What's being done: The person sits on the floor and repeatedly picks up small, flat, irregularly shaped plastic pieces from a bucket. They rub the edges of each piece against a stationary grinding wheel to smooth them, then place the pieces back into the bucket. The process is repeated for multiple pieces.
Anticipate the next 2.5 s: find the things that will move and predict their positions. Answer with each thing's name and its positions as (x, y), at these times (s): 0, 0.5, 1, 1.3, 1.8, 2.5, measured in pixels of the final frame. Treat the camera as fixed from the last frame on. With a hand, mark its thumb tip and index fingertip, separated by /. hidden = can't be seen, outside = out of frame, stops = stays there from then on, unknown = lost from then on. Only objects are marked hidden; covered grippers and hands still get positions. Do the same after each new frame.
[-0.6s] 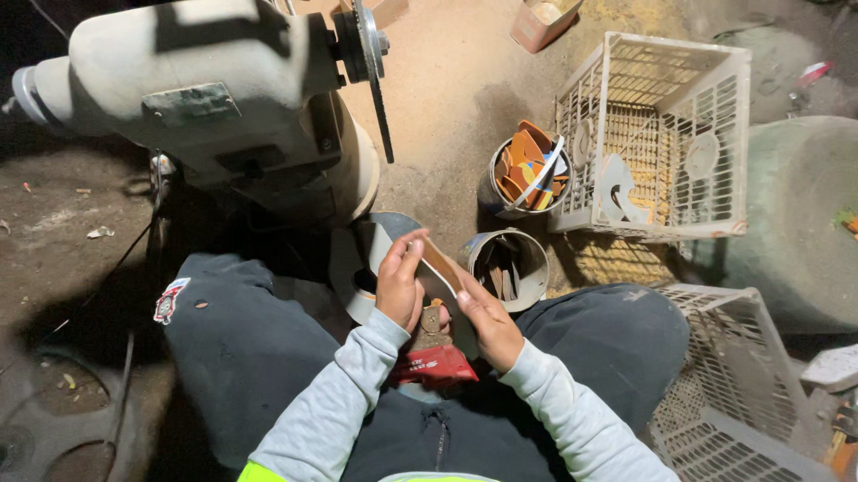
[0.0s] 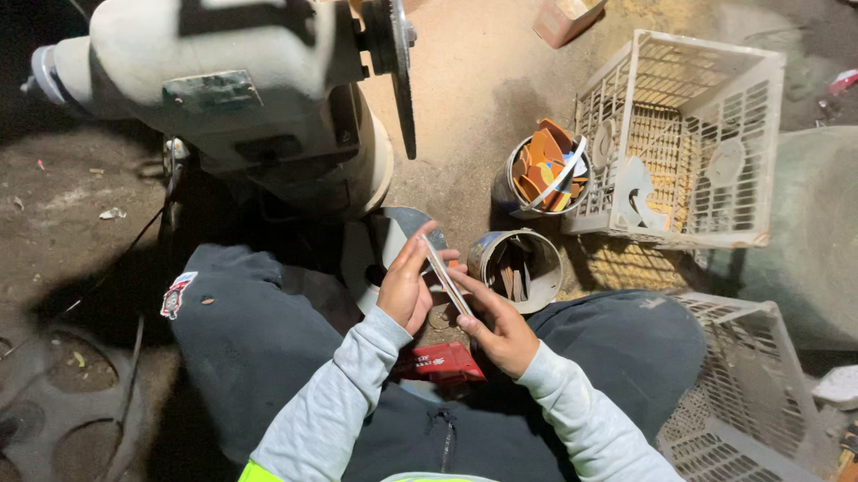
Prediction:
stack of flat brown-gray plastic pieces: (445, 277) (397, 267) (366, 251) (368, 249) (366, 245) (360, 241)
left hand: (419, 243)/(435, 228) (372, 224)/(389, 215) (341, 233)/(343, 225) (351, 241)/(348, 229) (352, 240)/(346, 232) (522, 292)/(473, 278)
right hand: (457, 320)/(449, 272) (414, 326)/(403, 260) (377, 310)/(366, 286) (370, 302)/(364, 287) (373, 309)/(370, 293) (582, 234)/(591, 234)

